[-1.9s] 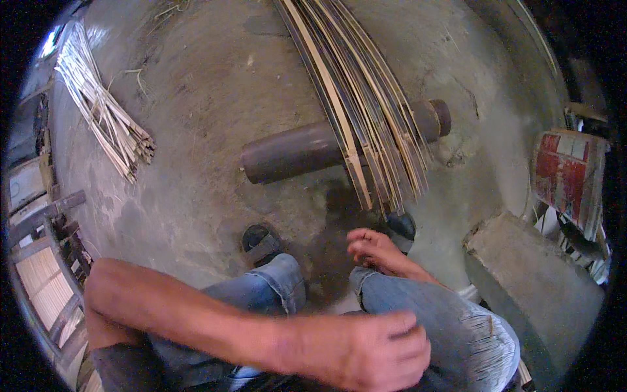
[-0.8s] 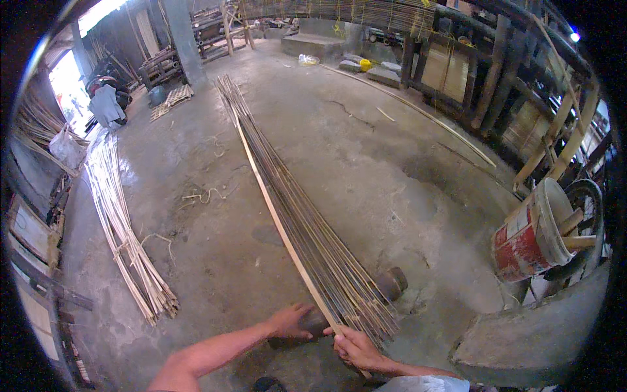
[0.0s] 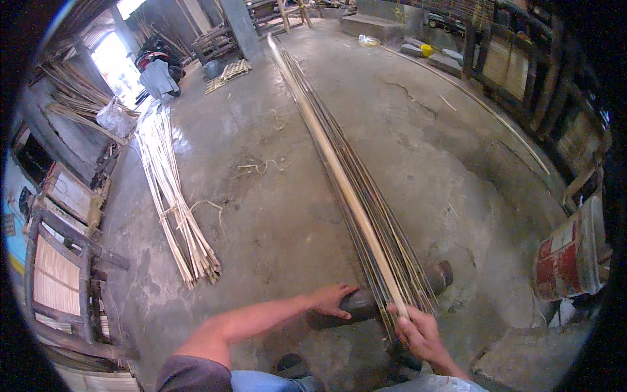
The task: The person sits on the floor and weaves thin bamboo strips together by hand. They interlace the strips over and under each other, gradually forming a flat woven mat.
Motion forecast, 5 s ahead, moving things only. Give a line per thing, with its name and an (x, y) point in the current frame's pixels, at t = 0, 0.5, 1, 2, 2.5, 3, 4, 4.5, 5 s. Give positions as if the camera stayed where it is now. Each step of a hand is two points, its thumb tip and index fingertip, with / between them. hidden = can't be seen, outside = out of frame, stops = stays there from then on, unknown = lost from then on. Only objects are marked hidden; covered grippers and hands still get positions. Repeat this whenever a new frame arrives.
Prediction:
thin bamboo strip: (340, 178) (324, 256) (321, 236) (325, 259) (325, 259) (325, 259) (325, 259) (325, 259) (324, 280)
thin bamboo strip: hidden hidden hidden (332, 224) (332, 266) (328, 256) (328, 256) (328, 256) hidden
thin bamboo strip: hidden hidden hidden hidden hidden (365, 270) (329, 230) (347, 276) (341, 278)
left hand: (348, 319)/(358, 288) (326, 280)/(333, 280) (323, 265)/(325, 259) (329, 273)/(320, 258) (342, 302)/(349, 271) (339, 301)/(343, 272) (398, 385)/(422, 376) (339, 316)/(351, 287) (324, 278)/(311, 262)
right hand: (397, 320)/(388, 308) (344, 328)/(343, 315) (425, 302)/(429, 296) (372, 333)/(374, 319) (366, 367)/(365, 364) (394, 340)/(388, 341) (367, 333)/(368, 320) (379, 360)/(378, 357) (368, 356)/(367, 357)

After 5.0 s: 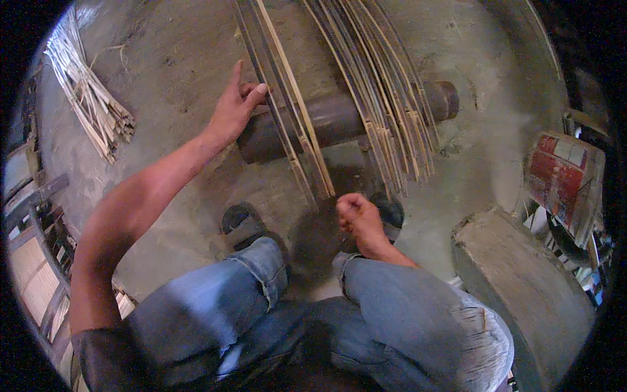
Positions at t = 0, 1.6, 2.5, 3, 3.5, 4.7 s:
thin bamboo strip: (265, 88) (243, 34) hidden hidden hidden hidden
thin bamboo strip: (291, 83) (291, 83) (291, 83) (292, 73) (283, 55) hidden
thin bamboo strip: hidden (257, 31) (277, 76) (277, 76) hidden hidden
thin bamboo strip: hidden hidden (260, 97) (256, 75) hidden hidden
left hand: (263, 85)/(244, 67) (284, 107)/(273, 65) (260, 80)/(260, 64) (258, 72)/(243, 46) (291, 113)/(296, 70) (285, 110)/(293, 70)
right hand: (337, 202)/(336, 203) (324, 179)/(315, 170) (314, 219)/(313, 219) (341, 194)/(337, 192) (377, 195)/(369, 193) (422, 180)/(416, 180)

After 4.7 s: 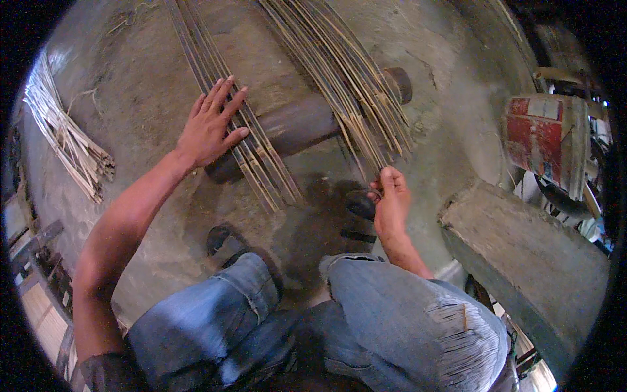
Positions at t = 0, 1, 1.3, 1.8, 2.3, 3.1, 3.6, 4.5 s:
thin bamboo strip: (328, 78) outside outside outside outside (216, 0) (160, 60) (197, 96)
thin bamboo strip: hidden hidden hidden outside outside outside outside (257, 54)
right hand: (391, 170)/(386, 171) (371, 140)/(361, 111) (355, 136)/(343, 108) (334, 151)/(321, 116) (403, 164)/(378, 112) (281, 138)/(269, 112) (244, 199)/(233, 182) (319, 137)/(318, 140)

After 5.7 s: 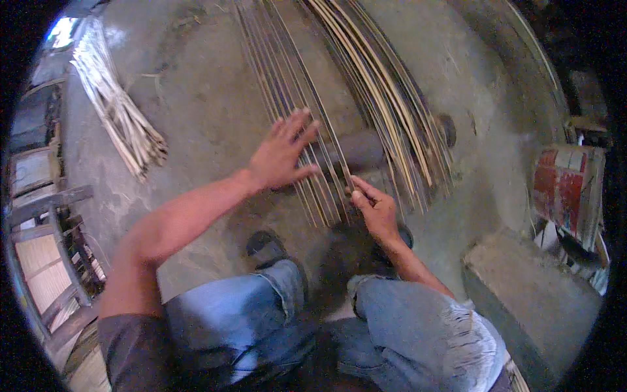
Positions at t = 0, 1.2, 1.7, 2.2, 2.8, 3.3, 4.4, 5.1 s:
thin bamboo strip: (313, 93) (315, 120) hidden hidden hidden hidden hidden hidden
thin bamboo strip: hidden hidden hidden hidden (386, 77) (333, 11) outside (326, 107)
left hand: (312, 168)/(311, 123) (279, 134)/(269, 103) (302, 149)/(304, 110) (315, 167)/(323, 129) (318, 166)/(325, 130) (320, 168)/(327, 132) (320, 167)/(327, 132) (319, 165)/(328, 126)
right hand: (351, 195)/(351, 179) (319, 230)/(323, 223) (399, 220)/(393, 218) (418, 213)/(421, 215) (416, 164)/(423, 156) (391, 145)/(385, 124) (448, 210)/(434, 169) (368, 220)/(365, 210)

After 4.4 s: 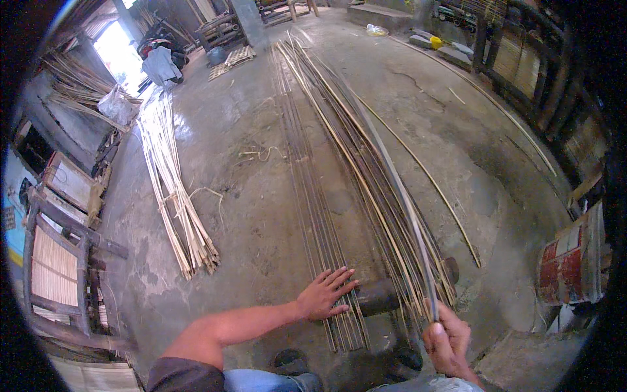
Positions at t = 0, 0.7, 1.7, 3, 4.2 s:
thin bamboo strip: (394, 176) (357, 261) (347, 269) hidden hidden
thin bamboo strip: hidden hidden hidden (380, 190) (354, 273)
left hand: (348, 306)/(356, 280) (347, 304)/(357, 276) (312, 279)/(314, 256) (350, 310)/(360, 285) (346, 310)/(359, 285)
right hand: (432, 328)/(425, 304) (383, 347)/(382, 340) (335, 357)/(337, 354) (416, 311)/(415, 298) (378, 344)/(380, 337)

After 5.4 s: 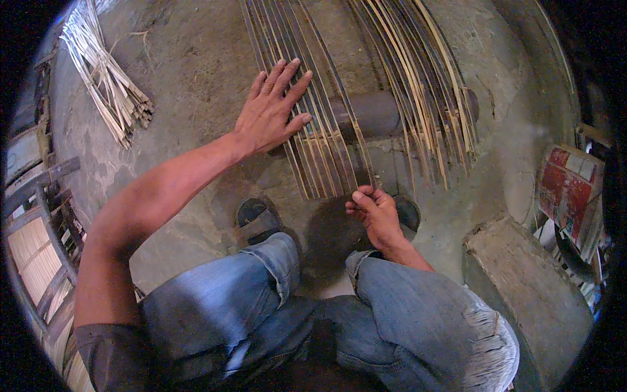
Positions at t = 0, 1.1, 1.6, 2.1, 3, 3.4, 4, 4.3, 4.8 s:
thin bamboo strip: hidden (347, 20) (310, 54) (310, 97) hidden hidden hidden hidden hidden
thin bamboo strip: hidden hidden (386, 84) (386, 84) (386, 84) (382, 62) outside hidden hidden
left hand: (307, 115)/(310, 73) (312, 122)/(317, 82) (305, 121)/(311, 82) (308, 117)/(318, 77) (320, 124)/(325, 83) (317, 122)/(329, 84) (320, 125)/(331, 90) stops
right hand: (356, 193)/(357, 190) (408, 180)/(409, 156) (356, 180)/(355, 161) (341, 213)/(339, 207) (367, 196)/(375, 186) (395, 152)/(388, 140) (442, 107)/(430, 81) (517, 144)/(501, 113) (414, 125)/(400, 97)

